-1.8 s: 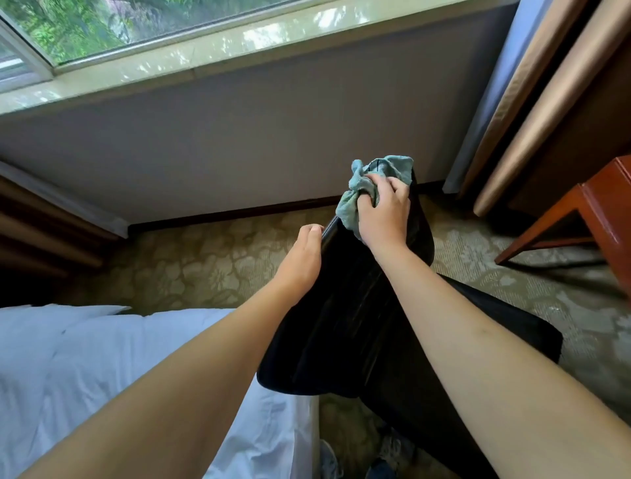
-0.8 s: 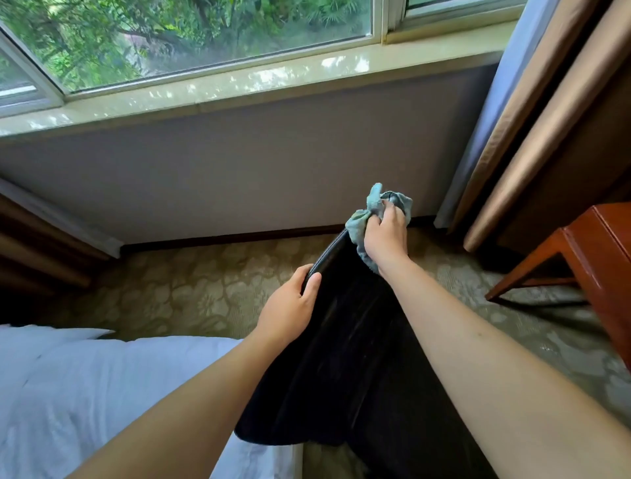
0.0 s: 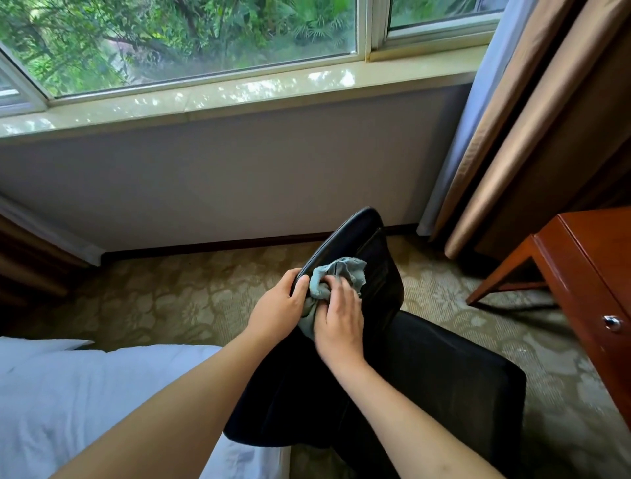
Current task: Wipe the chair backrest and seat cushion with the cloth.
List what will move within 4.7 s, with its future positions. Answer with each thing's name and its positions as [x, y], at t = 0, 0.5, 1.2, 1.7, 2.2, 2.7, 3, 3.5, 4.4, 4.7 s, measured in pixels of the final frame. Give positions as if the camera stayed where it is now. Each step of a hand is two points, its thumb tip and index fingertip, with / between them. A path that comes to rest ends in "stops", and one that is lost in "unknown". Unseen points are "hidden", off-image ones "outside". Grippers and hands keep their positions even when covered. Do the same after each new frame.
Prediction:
teal cleaning cloth: [331, 279] [367, 231] [295, 345] [260, 425] [279, 379] [369, 283] [387, 271] [323, 308] [404, 234] [374, 287]
black leather office chair: [371, 351] [357, 346] [347, 379] [339, 405] [343, 393] [351, 366] [359, 351] [372, 362] [375, 334] [383, 354]
left hand: [305, 274]/[309, 271] [302, 267]/[305, 263] [300, 272]/[302, 272] [298, 281]/[298, 284] [305, 275]/[298, 283] [314, 263]/[304, 273] [322, 253]/[310, 263] [324, 258]/[311, 267] [332, 260]/[343, 233] [333, 266]/[342, 238]
right hand: [324, 300]/[328, 277] [370, 238]/[374, 221] [283, 377]/[287, 342] [253, 462]/[256, 422] [273, 403]/[281, 367] [367, 285]/[382, 267] [385, 271]/[396, 270] [311, 320]/[333, 299] [404, 236]/[421, 232] [374, 286]/[389, 281]

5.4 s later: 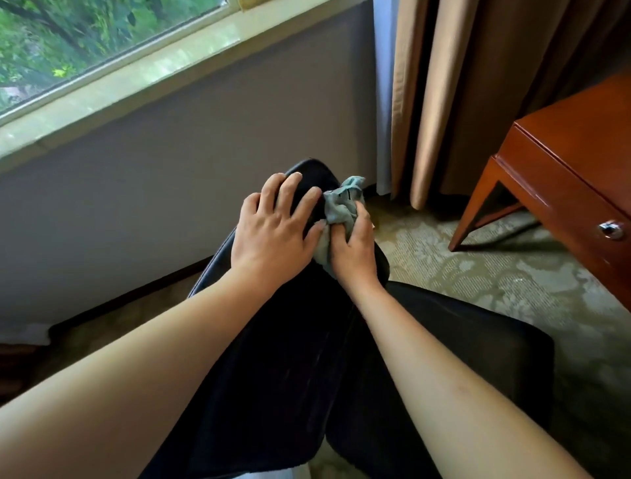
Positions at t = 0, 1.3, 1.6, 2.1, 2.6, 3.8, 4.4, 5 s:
teal cleaning cloth: [339, 209] [342, 317] [333, 236] [329, 314] [319, 363] [213, 426] [288, 454] outside
black leather office chair: [350, 341] [349, 358] [344, 361] [341, 365] [340, 364] [314, 446] stops
left hand: [315, 221]/[307, 187] [312, 234]/[307, 197] [309, 227]/[307, 194] [307, 232]/[305, 197] [306, 232]/[306, 197] [262, 348]/[263, 312] [269, 354]/[262, 320] [269, 354]/[262, 320]
right hand: [334, 221]/[354, 202] [345, 304]/[351, 297] [323, 245]/[344, 227] [331, 304]/[345, 297] [316, 363]/[333, 347] [205, 431]/[244, 382] [296, 442]/[307, 423] [305, 469]/[315, 456]

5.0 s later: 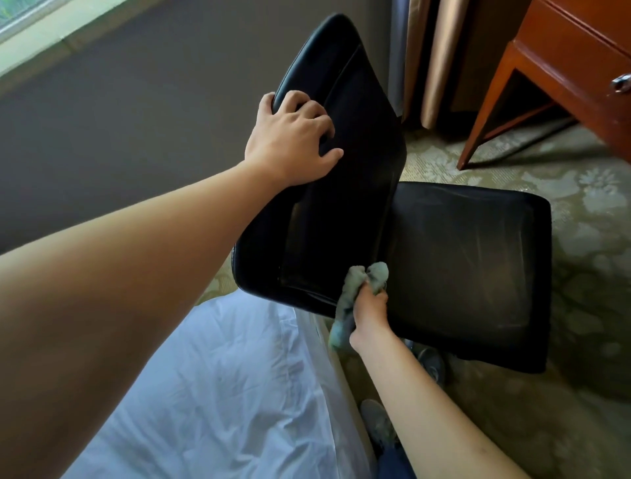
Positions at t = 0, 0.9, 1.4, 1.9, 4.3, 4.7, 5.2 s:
teal cleaning cloth: [352, 294] [315, 284] [332, 290] [344, 293] [378, 245] [380, 229] [408, 160]
black leather office chair: [377, 232] [367, 231] [373, 227] [372, 227] [408, 194] [411, 182] [406, 176]
left hand: [341, 147]/[327, 135] [341, 148]/[322, 143] [344, 144]/[323, 142] [337, 154]/[327, 136] [394, 152]/[393, 142] [403, 151]/[402, 144] [414, 141]/[411, 140]
right hand: [361, 276]/[365, 276] [327, 276]/[313, 264] unknown

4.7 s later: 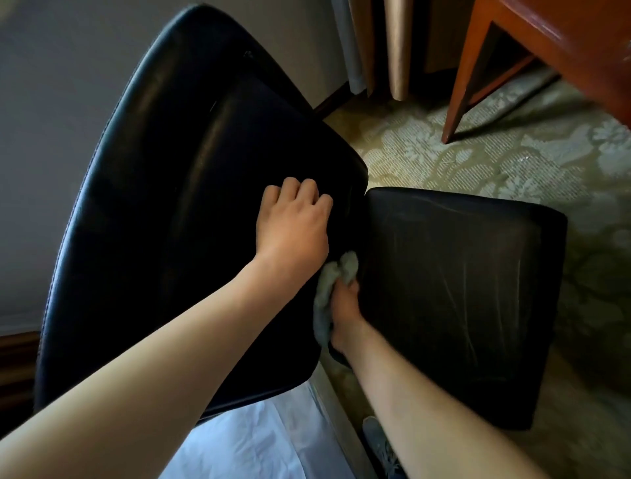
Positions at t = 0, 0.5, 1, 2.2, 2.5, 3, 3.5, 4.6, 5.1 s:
teal cleaning cloth: [329, 286] [351, 193] [333, 297] [206, 140] [165, 162] [277, 210] [286, 219] [99, 232] [154, 216]
black leather office chair: [340, 257] [330, 254] [340, 243] [319, 276] [324, 294] [323, 296] [324, 302] hidden [323, 318]
left hand: [322, 218]/[323, 200] [331, 206]/[334, 195] [322, 201]/[328, 187] [304, 260]/[300, 250] [304, 296]/[295, 267] [307, 289]/[295, 284] [308, 294]/[296, 290] unknown
right hand: [339, 272]/[329, 279] [358, 175]/[360, 179] [334, 279]/[328, 284] [215, 137]/[199, 133] [183, 176]/[153, 153] [279, 199]/[274, 208] [288, 206]/[282, 217] [112, 231]/[81, 224] [162, 205]/[133, 212]

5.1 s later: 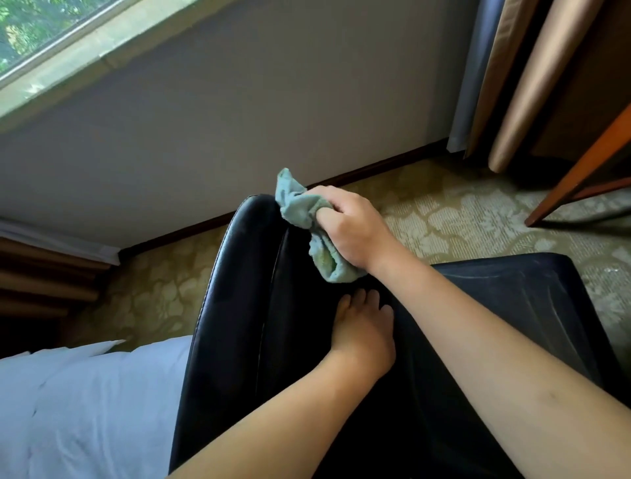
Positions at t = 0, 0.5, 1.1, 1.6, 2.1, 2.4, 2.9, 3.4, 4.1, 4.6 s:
teal cleaning cloth: [310, 219] [379, 252] [408, 391] [400, 379] [415, 424] [406, 359] outside outside [502, 465] [442, 341]
black leather office chair: [399, 360] [407, 352] [395, 366] [386, 368] [390, 379] [392, 373] [404, 416] [399, 450] [422, 404] [401, 344]
left hand: [386, 326]/[382, 304] [404, 313]/[394, 299] [391, 317]/[383, 312] [385, 315]/[378, 309] [388, 317]/[379, 307] [398, 313]/[388, 297] [408, 399]/[398, 363] outside/[399, 447] [418, 431]/[406, 386] [401, 376]/[397, 368]
right hand: [319, 212]/[296, 210] [384, 247]/[374, 252] [403, 366]/[395, 375] [394, 354]/[389, 372] [410, 402]/[402, 410] [406, 353]/[399, 351] [424, 462]/[408, 473] outside [506, 434]/[472, 437] [444, 343]/[433, 321]

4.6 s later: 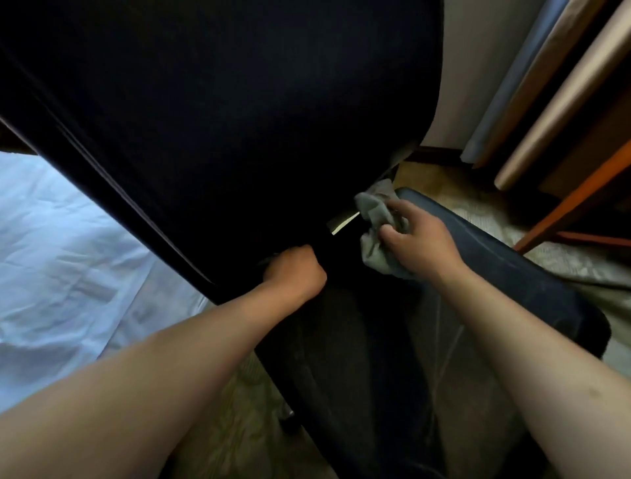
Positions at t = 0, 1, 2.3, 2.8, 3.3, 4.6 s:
teal cleaning cloth: [381, 225] [351, 265] [324, 250] [291, 282] [267, 331] [266, 361]
black leather office chair: [330, 227] [320, 233] [317, 240] [323, 239] [323, 246] [330, 262]
left hand: [312, 263]/[312, 259] [294, 273]/[302, 277] [257, 304]/[259, 312] [236, 277]/[249, 280] [237, 275]/[255, 275] [255, 276]/[258, 269]
right hand: [383, 224]/[381, 200] [343, 268]/[338, 243] [319, 245]/[327, 228] [287, 280]/[285, 258] [273, 340]/[256, 317] [259, 386]/[261, 367]

